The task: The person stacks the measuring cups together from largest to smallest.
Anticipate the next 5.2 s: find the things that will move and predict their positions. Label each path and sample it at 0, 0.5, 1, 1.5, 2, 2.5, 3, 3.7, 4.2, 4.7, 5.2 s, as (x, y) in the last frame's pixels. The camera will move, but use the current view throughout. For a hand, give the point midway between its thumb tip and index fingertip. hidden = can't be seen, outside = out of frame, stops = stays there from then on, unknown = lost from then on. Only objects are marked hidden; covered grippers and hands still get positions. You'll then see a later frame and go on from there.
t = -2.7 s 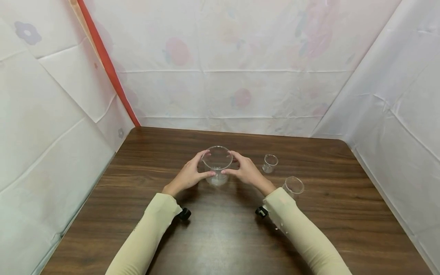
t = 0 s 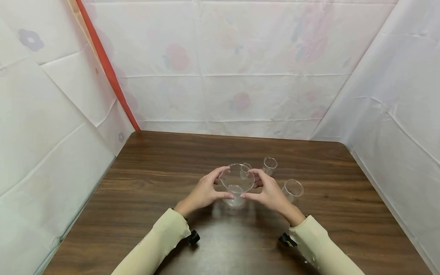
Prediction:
right hand: (239, 185) (240, 188) (240, 188) (240, 188) (241, 187) (248, 175) (254, 173) (258, 174) (264, 173) (268, 174) (274, 177)

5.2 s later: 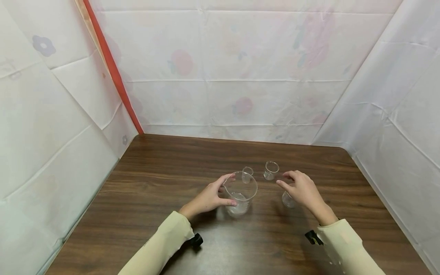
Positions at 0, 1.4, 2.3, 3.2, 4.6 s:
medium glass beaker: (289, 199) (289, 199) (290, 195) (291, 196) (292, 190)
right hand: (276, 180) (285, 188) (287, 190) (286, 191) (286, 183)

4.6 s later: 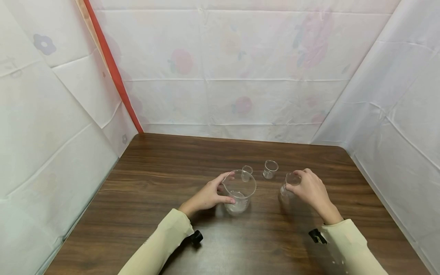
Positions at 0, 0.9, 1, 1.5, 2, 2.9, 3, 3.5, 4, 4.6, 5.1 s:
medium glass beaker: (290, 185) (289, 176) (289, 176) (287, 173) (285, 171) (280, 168) (279, 168) (274, 167) (268, 167) (261, 168) (256, 169)
right hand: (285, 181) (284, 171) (283, 171) (282, 168) (280, 166) (274, 163) (273, 162) (267, 162) (263, 162) (255, 164) (250, 164)

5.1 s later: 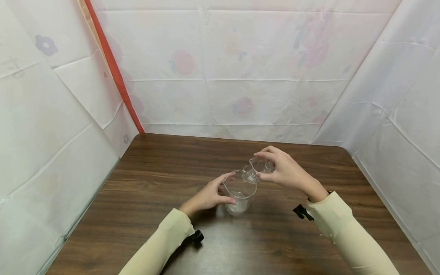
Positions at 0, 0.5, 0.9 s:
right hand: (251, 165) (247, 168) (243, 171)

